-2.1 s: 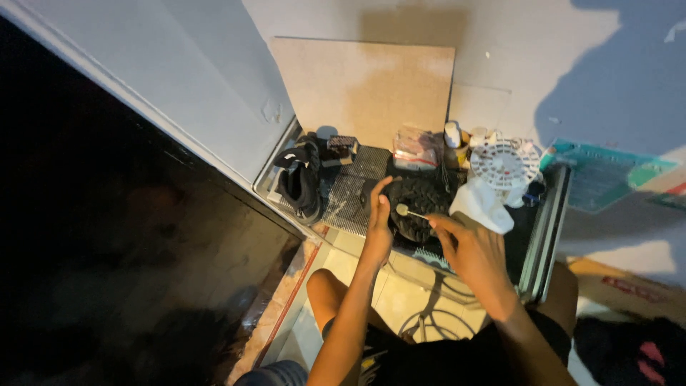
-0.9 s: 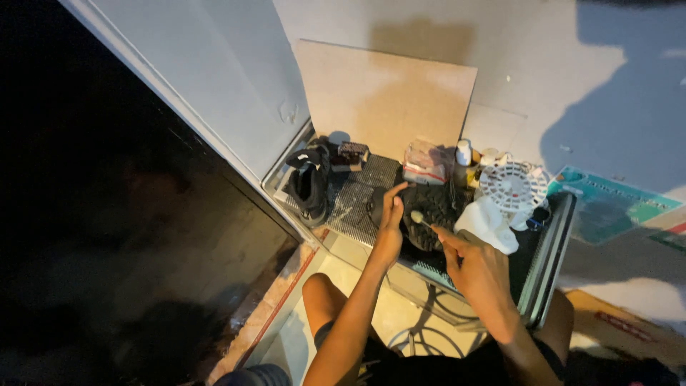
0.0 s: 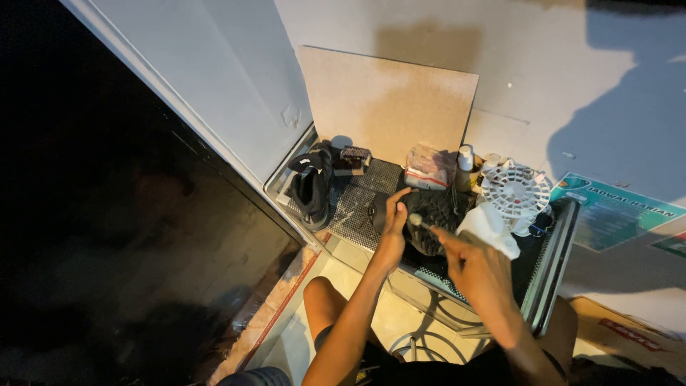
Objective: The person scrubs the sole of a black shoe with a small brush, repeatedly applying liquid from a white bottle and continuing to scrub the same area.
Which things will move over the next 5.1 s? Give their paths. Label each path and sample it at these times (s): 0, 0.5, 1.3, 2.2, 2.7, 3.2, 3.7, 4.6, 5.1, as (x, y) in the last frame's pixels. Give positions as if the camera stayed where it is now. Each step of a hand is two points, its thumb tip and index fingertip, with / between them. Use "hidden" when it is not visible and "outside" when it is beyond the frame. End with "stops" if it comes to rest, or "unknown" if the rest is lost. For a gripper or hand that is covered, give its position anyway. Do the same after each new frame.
right hand: (447, 250)/(431, 235) (434, 251)/(421, 231) (417, 222)/(412, 210) (425, 220)/(418, 214) (425, 226)/(412, 220) (432, 235)/(425, 229) (426, 232)/(419, 226) (429, 238)/(420, 231) (429, 242)/(414, 237)

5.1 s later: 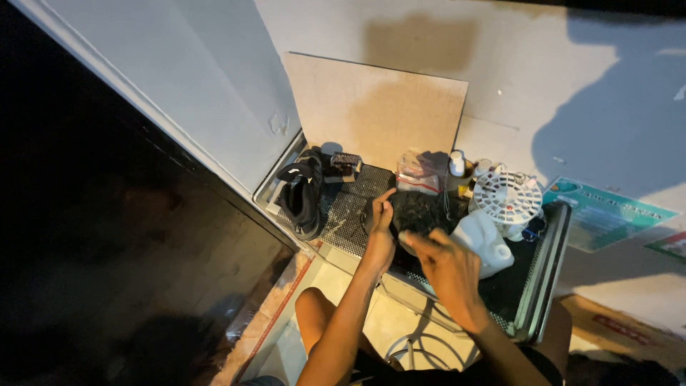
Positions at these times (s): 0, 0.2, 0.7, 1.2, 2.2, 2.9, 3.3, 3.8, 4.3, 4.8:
small brush with round pale head: (406, 238) (405, 240) (410, 233) (412, 222) (409, 217) (408, 215) (404, 210) (411, 219) (412, 218) (406, 218)
black shoe with treaded sole: (415, 220) (416, 220) (414, 225) (411, 229) (415, 236) (418, 237) (418, 232) (416, 236) (413, 232) (410, 232)
left hand: (384, 196)/(393, 185) (383, 197)/(391, 186) (380, 205)/(389, 194) (375, 210)/(388, 199) (403, 220)/(408, 214) (402, 219)/(408, 213) (401, 217)/(408, 211) (403, 218)/(408, 213) (381, 215)/(388, 192) (384, 210)/(391, 194)
right hand: (419, 247)/(405, 242) (416, 247)/(401, 242) (422, 238)/(409, 237) (418, 229)/(407, 220) (413, 222)/(408, 208) (406, 221)/(410, 197) (404, 238)/(427, 183) (409, 224)/(405, 217) (421, 224)/(413, 217) (410, 224)/(405, 212)

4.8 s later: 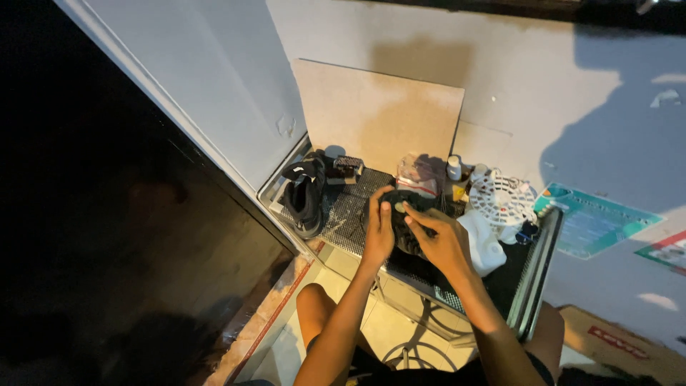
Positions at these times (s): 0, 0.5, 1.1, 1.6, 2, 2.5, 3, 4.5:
left hand: (384, 203)/(391, 189) (395, 209)/(400, 205) (394, 207)/(398, 204) (393, 210)/(398, 209) (392, 210)/(397, 207) (393, 210)/(398, 207) (378, 208)/(392, 193) (384, 206)/(396, 193)
right hand: (409, 216)/(404, 204) (405, 223)/(405, 198) (400, 240)/(401, 242) (407, 211)/(427, 236) (406, 207)/(426, 230) (406, 219)/(415, 232) (412, 207)/(432, 231) (409, 205)/(427, 232)

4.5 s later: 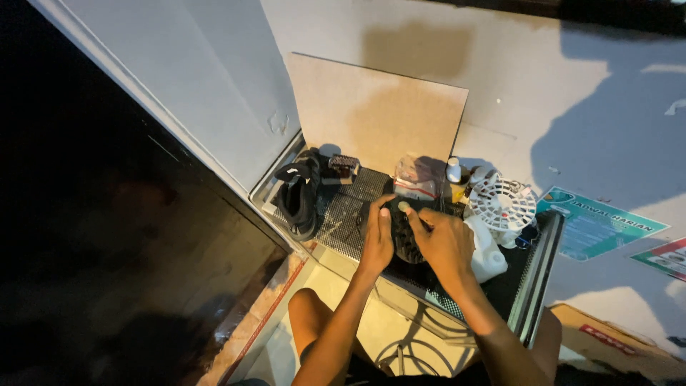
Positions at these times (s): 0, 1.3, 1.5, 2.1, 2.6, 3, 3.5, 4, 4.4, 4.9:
small brush with round pale head: (407, 209) (410, 206) (408, 214) (421, 219) (423, 214) (423, 216) (416, 221) (417, 222) (410, 226) (415, 223)
right hand: (407, 211)/(425, 239) (411, 208)/(418, 227) (409, 218)/(419, 239) (420, 224)/(429, 237) (422, 218)/(432, 221) (422, 219)/(430, 225) (415, 225)/(424, 233) (416, 224)/(424, 232) (409, 229)/(418, 236) (425, 227)/(411, 218)

